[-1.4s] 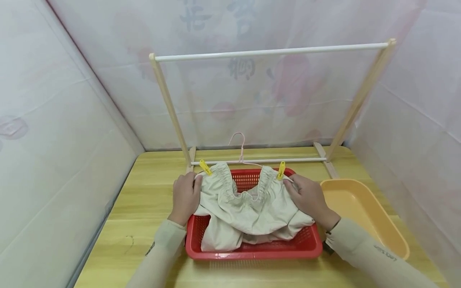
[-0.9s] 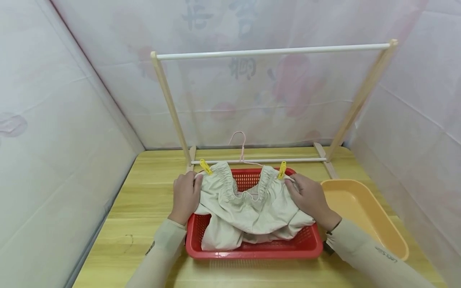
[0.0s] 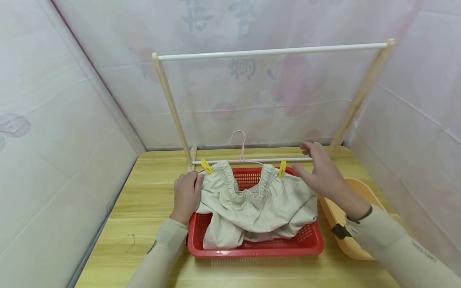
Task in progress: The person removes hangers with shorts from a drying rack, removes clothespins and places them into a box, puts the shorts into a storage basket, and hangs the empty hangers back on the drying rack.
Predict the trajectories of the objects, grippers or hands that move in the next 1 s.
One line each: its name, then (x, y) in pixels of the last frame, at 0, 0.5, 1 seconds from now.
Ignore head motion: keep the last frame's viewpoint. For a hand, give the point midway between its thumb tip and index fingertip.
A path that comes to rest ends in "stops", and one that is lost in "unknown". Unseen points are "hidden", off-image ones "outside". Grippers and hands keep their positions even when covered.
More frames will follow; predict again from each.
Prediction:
right hand: (304, 155) (292, 158) (290, 164)

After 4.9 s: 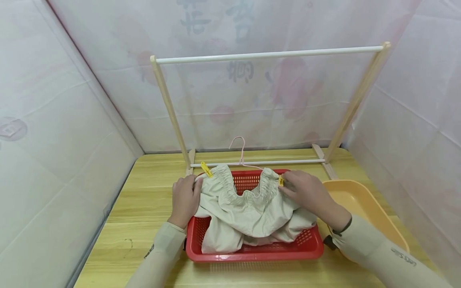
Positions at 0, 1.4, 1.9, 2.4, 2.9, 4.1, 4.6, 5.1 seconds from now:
yellow clothespin: (281, 182) (282, 178) (282, 176) (290, 173) (307, 174) (346, 195) (353, 210) (358, 209)
right hand: (290, 187) (292, 182) (294, 179) (300, 176) (318, 177) (358, 194) (360, 206) (363, 207)

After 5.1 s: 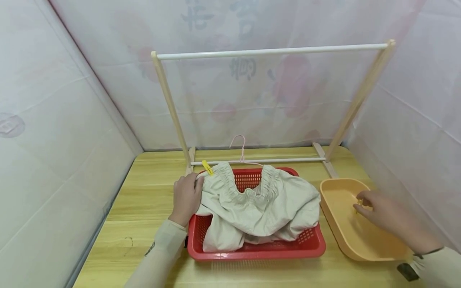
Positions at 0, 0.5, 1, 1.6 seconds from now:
right hand: (364, 206) (363, 200) (357, 198) (314, 167)

